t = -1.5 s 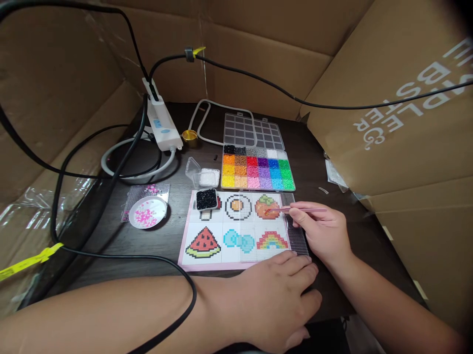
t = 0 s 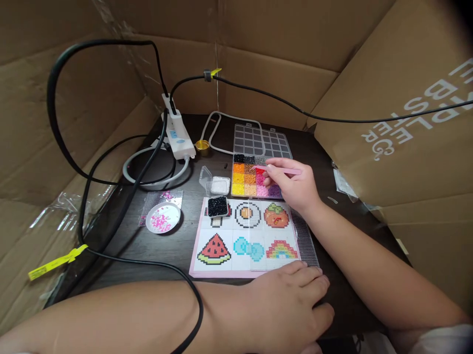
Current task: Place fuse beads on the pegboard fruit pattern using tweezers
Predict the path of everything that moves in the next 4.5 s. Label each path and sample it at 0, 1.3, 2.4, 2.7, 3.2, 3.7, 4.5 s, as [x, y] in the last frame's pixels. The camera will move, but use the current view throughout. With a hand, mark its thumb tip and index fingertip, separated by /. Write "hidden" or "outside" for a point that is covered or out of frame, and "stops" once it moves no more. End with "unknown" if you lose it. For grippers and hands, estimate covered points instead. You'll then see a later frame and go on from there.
pink tweezers: [278, 169] [263, 179] [264, 178] [264, 178] [277, 174] [320, 199] [315, 223]
left hand: [328, 353]/[327, 309] [324, 342]/[324, 309] [326, 350]/[326, 308] [326, 350]/[326, 307] outside/[327, 308] stops
right hand: [267, 166]/[265, 164] [255, 178]/[251, 178] [254, 177]/[251, 177] [254, 177]/[251, 177] [263, 172]/[262, 172] [304, 196]/[303, 194] [302, 220]/[296, 219]

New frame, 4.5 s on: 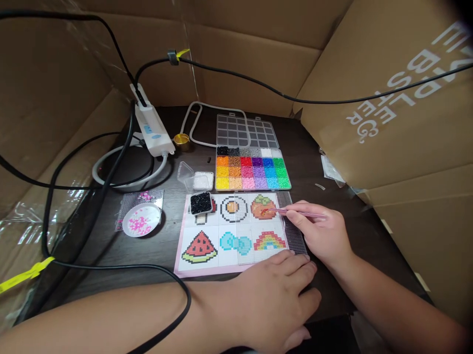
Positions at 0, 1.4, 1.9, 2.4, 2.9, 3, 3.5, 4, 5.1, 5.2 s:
pink tweezers: [300, 213] [299, 212] [302, 183] [258, 171] [259, 173] [259, 174] [259, 173] [260, 173] [302, 207] [303, 208]
right hand: [287, 211]/[282, 210] [287, 210]/[284, 209] [287, 182]/[284, 179] [249, 170]/[245, 169] [249, 173]/[246, 172] [249, 172]/[246, 172] [249, 172]/[246, 171] [250, 171]/[247, 171] [294, 205]/[292, 203] [291, 206]/[289, 204]

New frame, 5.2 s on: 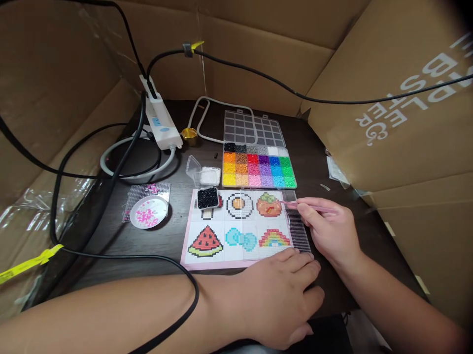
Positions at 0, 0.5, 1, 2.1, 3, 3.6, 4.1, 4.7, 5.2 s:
pink tweezers: [309, 206] [305, 210] [304, 210] [304, 210] [303, 172] [263, 166] stops
left hand: [319, 332]/[316, 292] [319, 329]/[315, 291] [320, 330]/[317, 292] [321, 332]/[317, 291] [318, 334]/[315, 292] [316, 310]/[316, 290] [314, 307]/[315, 289] [316, 309]/[315, 290] [317, 311]/[315, 291]
right hand: [298, 204]/[295, 202] [294, 207]/[291, 207] [292, 206]/[289, 206] [292, 207]/[290, 206] [290, 169]/[288, 169] [252, 166]/[250, 166] stops

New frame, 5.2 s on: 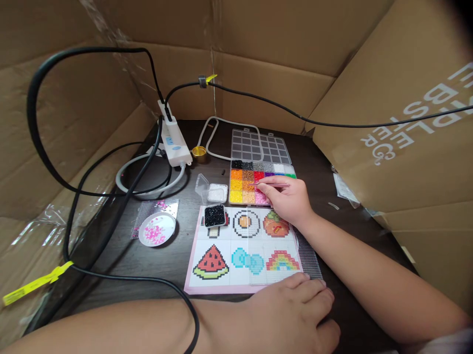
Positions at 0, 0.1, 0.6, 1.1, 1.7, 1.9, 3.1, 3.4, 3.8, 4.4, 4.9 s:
pink tweezers: [270, 186] [270, 186] [281, 180] [327, 234] [317, 234] [316, 233] [315, 233] [317, 232] [319, 230] [326, 212] [326, 209]
left hand: [335, 352]/[330, 325] outside/[330, 325] outside/[327, 326] outside/[330, 326] outside/[332, 327] stops
right hand: [259, 184]/[257, 184] [259, 184]/[257, 184] [265, 179]/[264, 179] [313, 229]/[309, 226] [301, 229]/[297, 228] [301, 229]/[297, 228] [302, 228]/[298, 227] [303, 228]/[300, 228] [309, 226]/[304, 224] [330, 207]/[323, 206] [332, 207]/[326, 204]

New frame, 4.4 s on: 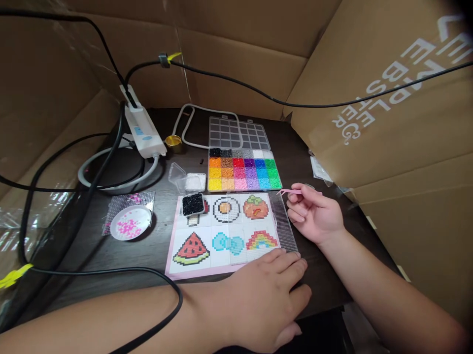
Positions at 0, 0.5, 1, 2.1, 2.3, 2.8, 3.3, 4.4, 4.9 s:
pink tweezers: [297, 192] [297, 190] [296, 193] [293, 195] [292, 195] [297, 193] [319, 206] [342, 214] [344, 213]
clear square pegboard: [261, 227] [261, 227] [261, 227] [261, 227] [261, 227] [261, 224] [265, 225] [283, 232] [289, 229]
left hand: [308, 333]/[306, 290] [307, 332]/[307, 289] [308, 334]/[307, 290] [307, 333]/[308, 291] [308, 333]/[308, 291] [295, 259]/[269, 211] [294, 260]/[273, 218] [317, 328]/[312, 268] [308, 342]/[320, 301]
right hand: [300, 187]/[295, 187] [302, 187]/[297, 185] [299, 190]/[294, 188] [297, 192]/[293, 190] [297, 191]/[291, 190] [300, 190]/[297, 190] [314, 201]/[312, 198] [337, 207]/[335, 206] [338, 206]/[336, 205]

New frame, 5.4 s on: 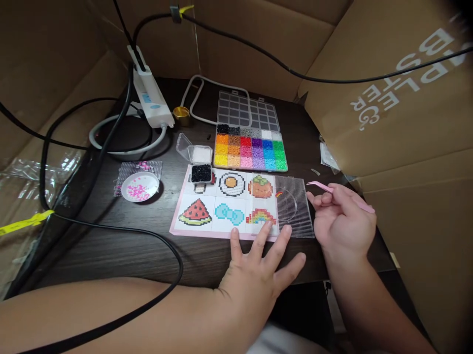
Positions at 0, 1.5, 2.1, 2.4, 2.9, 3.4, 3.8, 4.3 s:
pink tweezers: [341, 195] [323, 192] [318, 192] [325, 189] [298, 205] [291, 208] stops
clear square pegboard: [281, 206] [271, 204] [266, 205] [269, 203] [259, 206] stops
left hand: [270, 286]/[304, 258] [285, 283]/[295, 251] [284, 286]/[297, 248] [299, 296]/[292, 231] [236, 262]/[223, 217] [243, 269]/[222, 218] [248, 263]/[222, 216] [254, 255]/[219, 213]
right hand: [334, 190]/[333, 187] [315, 186]/[312, 184] [308, 184]/[307, 183] [323, 187]/[316, 176] [285, 213]/[274, 194] [281, 217]/[268, 197] stops

